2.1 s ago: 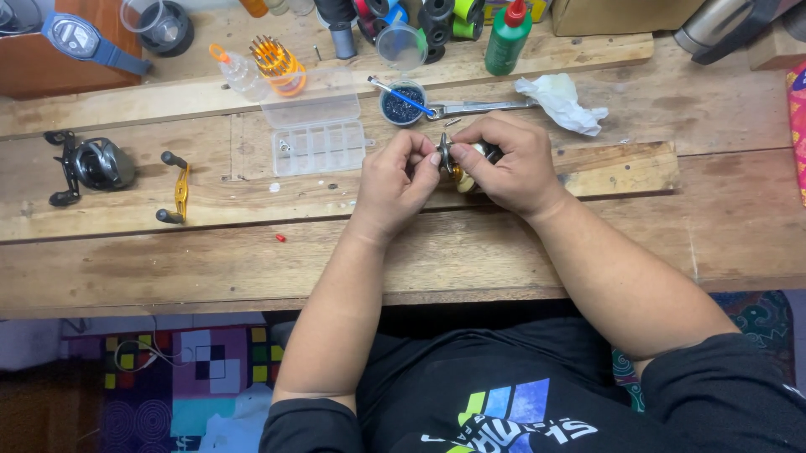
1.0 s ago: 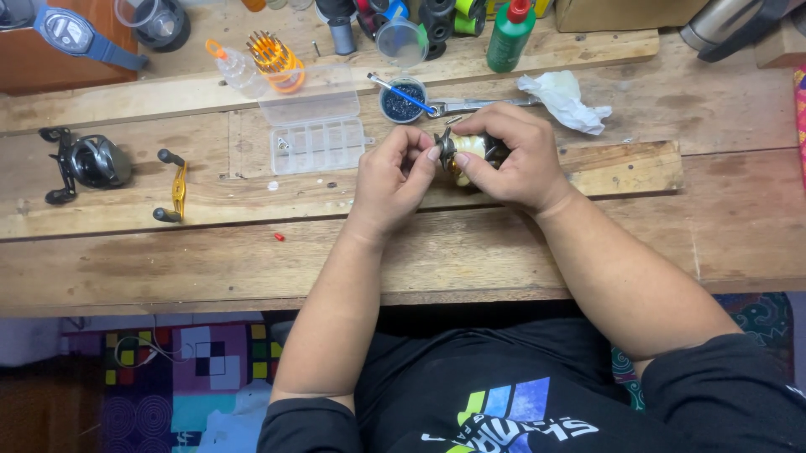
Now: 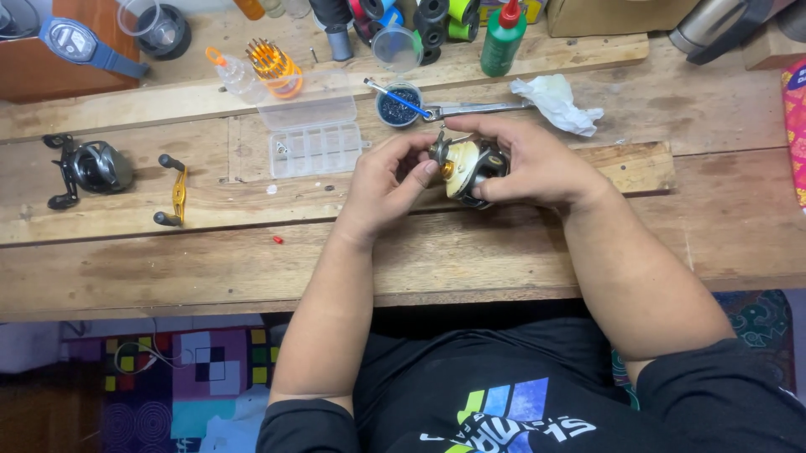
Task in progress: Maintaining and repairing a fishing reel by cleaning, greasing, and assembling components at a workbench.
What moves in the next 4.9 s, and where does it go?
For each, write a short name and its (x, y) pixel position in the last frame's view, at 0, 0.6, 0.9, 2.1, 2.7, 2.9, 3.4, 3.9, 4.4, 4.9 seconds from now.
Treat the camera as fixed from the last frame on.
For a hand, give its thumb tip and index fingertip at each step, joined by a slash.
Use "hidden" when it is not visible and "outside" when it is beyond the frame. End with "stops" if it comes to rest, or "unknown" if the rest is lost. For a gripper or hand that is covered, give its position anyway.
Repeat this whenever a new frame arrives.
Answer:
cream and black fishing reel with star drag: (469, 170) (454, 148) (449, 146) (433, 166) (435, 169) (437, 171) (432, 170) (357, 162) (347, 160) (354, 165)
gold reel handle with black knobs: (179, 191) (179, 191) (179, 191) (179, 191) (179, 191) (179, 191) (179, 191) (179, 191) (367, 100) (387, 67)
left hand: (437, 161)/(437, 140) (460, 176)/(430, 104) (459, 172)/(430, 103) (469, 173)/(445, 124) (469, 183)/(441, 135) (470, 189)/(446, 136) (464, 184)/(438, 125) (386, 159)/(338, 116) (376, 156)/(327, 122) (385, 163)/(338, 124)
right hand: (477, 191)/(449, 118) (459, 175)/(453, 108) (443, 172)/(459, 109) (451, 152)/(446, 144) (450, 153)/(445, 148) (452, 154)/(452, 151) (445, 150)/(449, 145) (418, 135)/(413, 138) (405, 93)/(379, 65) (433, 80)/(430, 70)

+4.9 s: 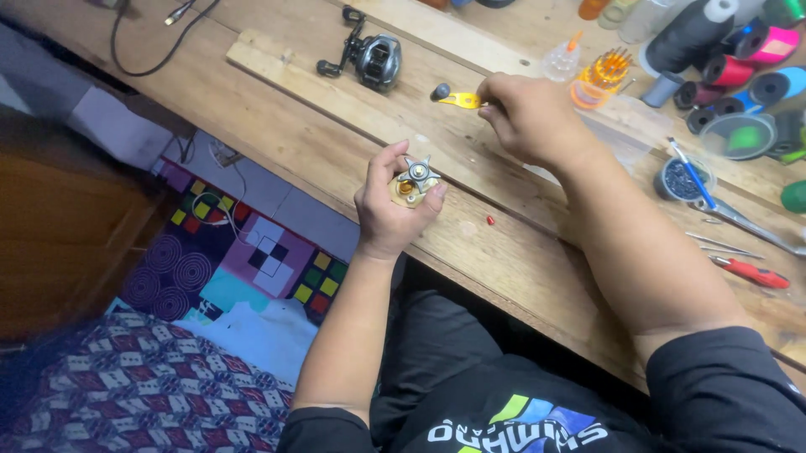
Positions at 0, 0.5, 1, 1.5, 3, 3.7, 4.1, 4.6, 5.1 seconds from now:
cream and black fishing reel with star drag: (412, 185) (470, 217) (474, 233) (477, 235) (477, 209) (478, 207) stops
gold reel handle with black knobs: (469, 101) (494, 204) (498, 220) (499, 220) (502, 197) stops
left hand: (442, 186)/(402, 145) (496, 231)/(493, 183) (496, 245)/(496, 201) (500, 243)/(499, 210) (504, 216)/(483, 183) (493, 215)/(494, 174) (500, 209)/(483, 179) (499, 218)/(488, 184) (486, 208)/(476, 193)
right hand: (486, 112)/(485, 103) (509, 200)/(497, 189) (505, 219)/(500, 212) (506, 224)/(511, 209) (509, 197)/(518, 195) stops

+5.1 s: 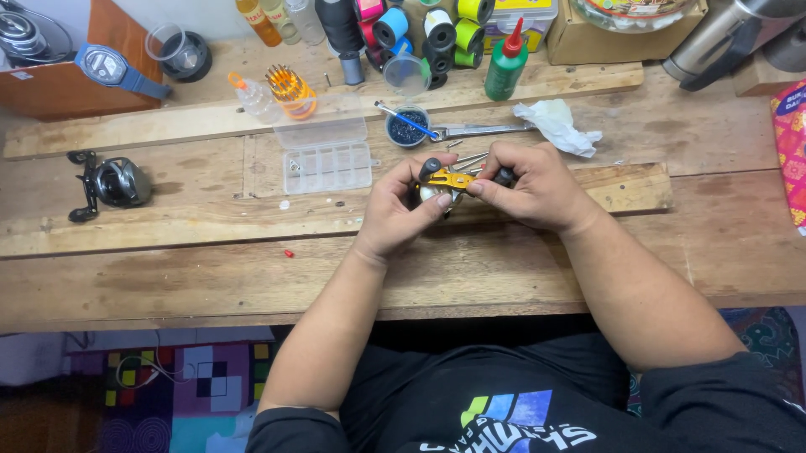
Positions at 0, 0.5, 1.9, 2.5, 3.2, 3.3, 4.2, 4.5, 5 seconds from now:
cream and black fishing reel with star drag: (436, 196) (437, 194) (435, 196) (435, 195) (431, 184) (431, 184) (435, 182) (430, 176) (434, 174)
gold reel handle with black knobs: (460, 181) (459, 179) (460, 183) (458, 182) (455, 163) (455, 163) (460, 154) stops
left hand: (450, 198)/(439, 184) (464, 203)/(442, 170) (460, 204)/(439, 166) (458, 200)/(438, 181) (450, 182)/(430, 179) (451, 182)/(431, 180) (458, 177)/(443, 167) (452, 176)/(423, 158) (452, 176)/(446, 173)
right hand: (471, 181)/(482, 180) (471, 181)/(482, 180) (470, 186)/(482, 185) (469, 186)/(480, 183) (465, 169)/(479, 178) (465, 169)/(478, 178) (473, 157)/(483, 171) stops

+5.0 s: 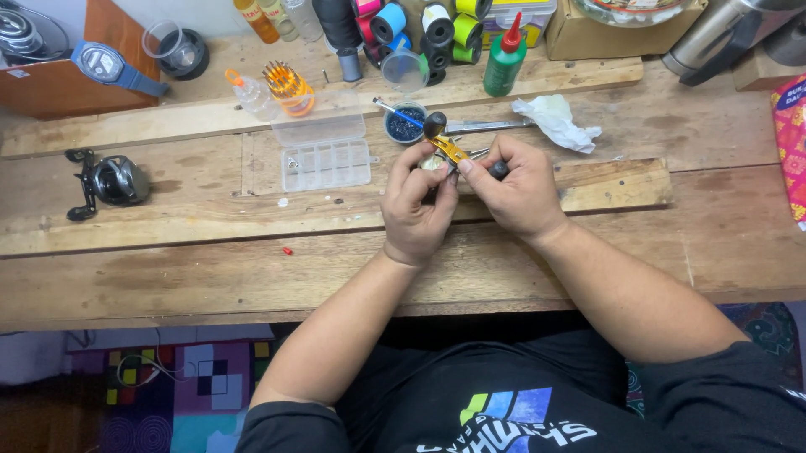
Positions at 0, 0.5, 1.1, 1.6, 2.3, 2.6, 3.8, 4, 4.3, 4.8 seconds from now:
cream and black fishing reel with star drag: (435, 174) (437, 179) (435, 178) (437, 175) (441, 177) (436, 173) (449, 195) stops
left hand: (452, 175)/(446, 172) (454, 174)/(441, 166) (454, 171)/(437, 155) (466, 177)/(430, 153) (453, 174)/(442, 149) (449, 172)/(445, 148) (442, 169)/(458, 144) (441, 168)/(455, 146) (446, 176)/(450, 127) (432, 173)/(439, 138)
right hand: (469, 157)/(483, 167) (470, 154)/(484, 170) (470, 154)/(485, 170) (472, 156)/(485, 169) (467, 160)/(479, 170) (467, 162)/(478, 169) (473, 173)/(486, 182) stops

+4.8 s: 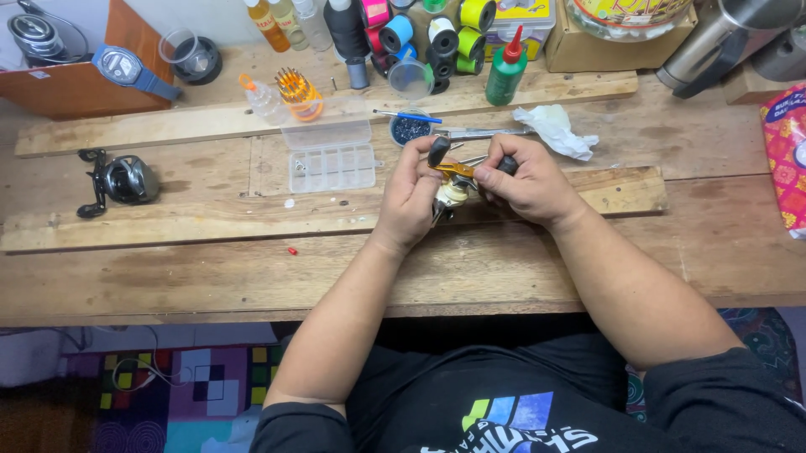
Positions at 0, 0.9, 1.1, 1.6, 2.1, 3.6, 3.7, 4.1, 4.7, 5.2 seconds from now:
gold reel handle with black knobs: (462, 170) (462, 171) (468, 169) (517, 142) stops
left hand: (435, 174)/(442, 140) (444, 177)/(441, 135) (440, 180)/(444, 137) (443, 179)/(444, 145) (426, 169)/(439, 149) (416, 174)/(423, 148) stops
right hand: (472, 171)/(486, 179) (471, 173)/(483, 180) (475, 167)/(485, 175) (530, 137)/(537, 140) (527, 150)/(537, 125) (532, 134)/(509, 192) (532, 132)/(494, 179) (532, 134)/(469, 130) (528, 130)/(476, 161) (535, 135)/(502, 197)

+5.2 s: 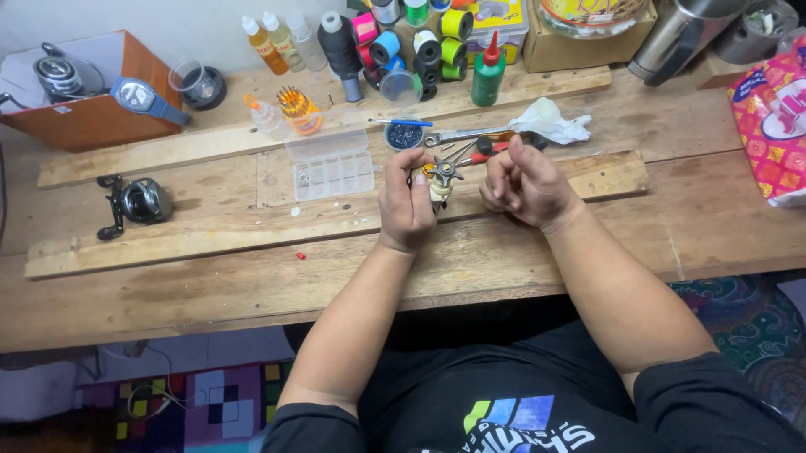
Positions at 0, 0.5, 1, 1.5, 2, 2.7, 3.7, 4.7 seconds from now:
right hand: (519, 135)/(493, 193) (522, 127)/(460, 130) (520, 144)/(494, 189) (511, 147)/(465, 150) (517, 142)/(501, 192) (524, 144)/(486, 175) (523, 145)/(484, 170) (525, 143)/(491, 172)

